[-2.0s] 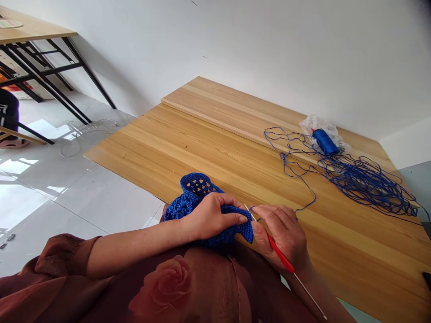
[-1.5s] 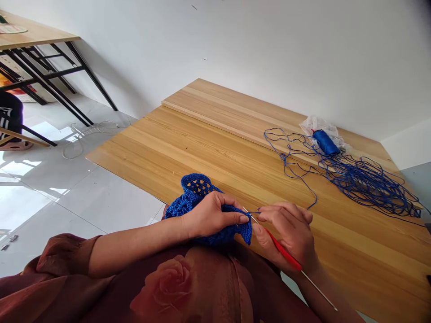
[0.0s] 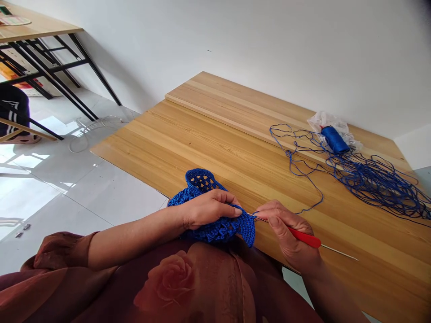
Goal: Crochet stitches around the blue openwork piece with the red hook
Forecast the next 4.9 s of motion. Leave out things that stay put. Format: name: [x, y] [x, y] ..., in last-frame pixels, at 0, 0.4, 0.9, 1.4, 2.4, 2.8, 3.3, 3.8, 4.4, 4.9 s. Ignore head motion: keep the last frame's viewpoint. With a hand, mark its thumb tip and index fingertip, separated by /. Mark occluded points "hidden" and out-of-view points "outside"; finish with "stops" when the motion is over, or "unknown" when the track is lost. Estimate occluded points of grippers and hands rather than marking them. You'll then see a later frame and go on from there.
red-handled crochet hook: [303, 237] [309, 230] [292, 242] [284, 259] [287, 251] [282, 254] [280, 255] [297, 263] [310, 276] [313, 266]
left hand: [248, 215]/[241, 216] [246, 214]/[241, 216] [247, 214]/[245, 216] [252, 222]/[245, 216] [255, 215]/[248, 213] [254, 217]/[248, 215] [251, 223]/[255, 221] [256, 217]/[248, 218] [249, 232]/[240, 230] [247, 231]/[243, 232]
right hand: [269, 218]/[256, 221] [266, 218]/[255, 222] [255, 219]/[256, 227] [252, 227]/[253, 214] [257, 227]/[253, 218] [257, 224]/[252, 214] [246, 225]/[250, 199] [265, 229]/[259, 223] [268, 247]/[250, 231] [271, 237]/[252, 232]

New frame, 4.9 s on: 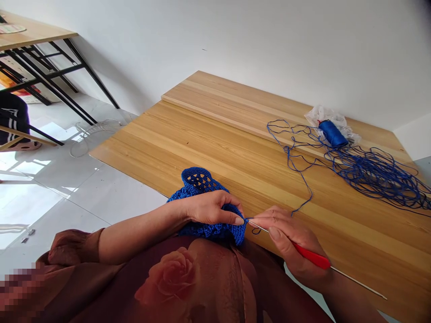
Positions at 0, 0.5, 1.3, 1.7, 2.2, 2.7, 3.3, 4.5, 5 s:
red-handled crochet hook: [310, 255] [311, 261] [300, 234] [300, 228] [296, 229] [268, 258] [300, 266] [275, 251] [286, 255]
left hand: [246, 225]/[243, 227] [247, 235]/[240, 232] [245, 211]/[241, 212] [244, 208]/[238, 215] [244, 210]/[242, 215] [250, 218]/[246, 214] [247, 212]/[248, 212] [250, 217]/[250, 213] [250, 212]/[247, 210]
right hand: [270, 230]/[251, 226] [270, 241]/[249, 233] [266, 217]/[255, 216] [265, 218]/[253, 219] [254, 218]/[253, 228] [239, 227]/[242, 209] [264, 228]/[252, 217] [244, 221]/[244, 200] [262, 223]/[257, 216]

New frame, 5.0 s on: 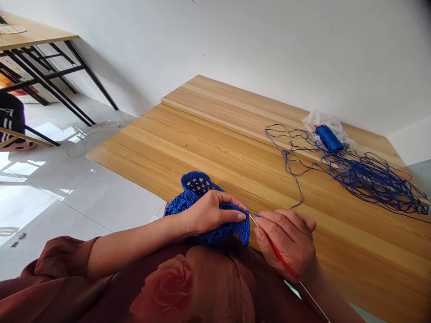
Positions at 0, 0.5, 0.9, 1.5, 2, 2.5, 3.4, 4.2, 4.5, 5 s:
red-handled crochet hook: [284, 262] [298, 273] [305, 248] [294, 243] [301, 229] [286, 242] [303, 272] [279, 255] [275, 256] [289, 260]
left hand: [248, 218]/[245, 215] [241, 228]/[240, 225] [241, 230]/[242, 227] [242, 215]/[239, 215] [245, 215]/[236, 218] [242, 215]/[239, 218] [244, 218]/[245, 217] [246, 218]/[243, 218] [244, 222]/[247, 220] [247, 217]/[244, 217]
right hand: [260, 229]/[255, 222] [265, 244]/[248, 227] [272, 234]/[251, 235] [262, 222]/[250, 217] [263, 221]/[249, 222] [253, 219]/[250, 226] [262, 235]/[247, 223] [253, 223]/[247, 218] [243, 228]/[244, 205] [261, 227]/[255, 221]

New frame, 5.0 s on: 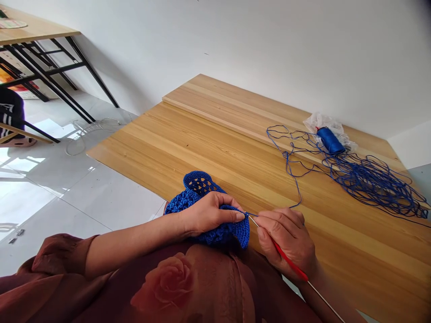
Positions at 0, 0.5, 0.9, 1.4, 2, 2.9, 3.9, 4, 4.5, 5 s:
red-handled crochet hook: [290, 262] [302, 269] [313, 257] [289, 249] [299, 230] [269, 269] [286, 264] [280, 261] [272, 265] [277, 261]
left hand: [248, 218]/[244, 218] [244, 226]/[242, 225] [244, 230]/[243, 230] [245, 224]/[241, 220] [247, 216]/[235, 221] [246, 223]/[244, 222] [248, 226]/[243, 224] [247, 223]/[243, 221] [246, 223]/[248, 222] [246, 217]/[245, 217]
right hand: [262, 228]/[256, 223] [265, 240]/[250, 228] [271, 238]/[251, 239] [256, 223]/[247, 219] [260, 223]/[250, 226] [238, 229]/[242, 216] [251, 232]/[249, 230] [251, 228]/[250, 225] [239, 234]/[243, 215] [255, 226]/[249, 223]

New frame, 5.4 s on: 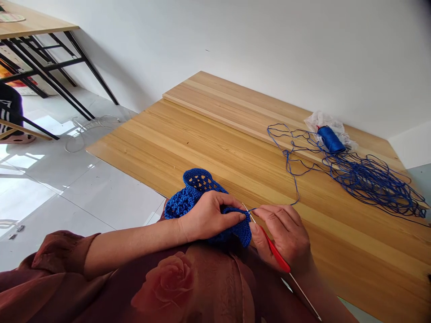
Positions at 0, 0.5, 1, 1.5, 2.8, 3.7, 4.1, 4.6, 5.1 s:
red-handled crochet hook: [278, 256] [277, 257] [302, 269] [307, 234] [295, 227] [279, 255] [302, 265] [279, 254] [270, 262]
left hand: [246, 216]/[248, 215] [249, 219]/[249, 218] [243, 223]/[241, 222] [245, 226]/[243, 225] [240, 212]/[237, 216] [244, 216]/[240, 215] [245, 215]/[245, 217] [250, 218]/[244, 218] [247, 224]/[250, 223]
right hand: [255, 225]/[253, 213] [248, 224]/[250, 217] [263, 236]/[250, 226] [273, 224]/[253, 234] [254, 218]/[249, 226] [251, 225]/[254, 222] [263, 234]/[249, 224] [253, 224]/[250, 222] [240, 230]/[244, 207]

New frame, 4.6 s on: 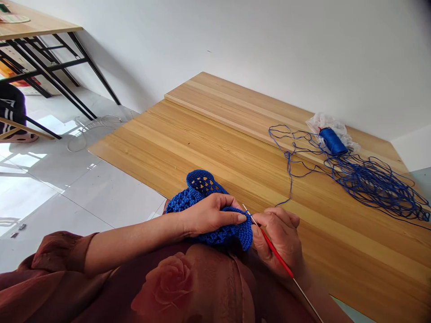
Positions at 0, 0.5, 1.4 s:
red-handled crochet hook: [279, 257] [271, 265] [278, 271]
left hand: [250, 219]/[244, 219] [248, 225]/[251, 225] [248, 224]/[250, 224]
right hand: [254, 226]/[250, 224] [241, 232]/[245, 208] [242, 229]/[251, 208]

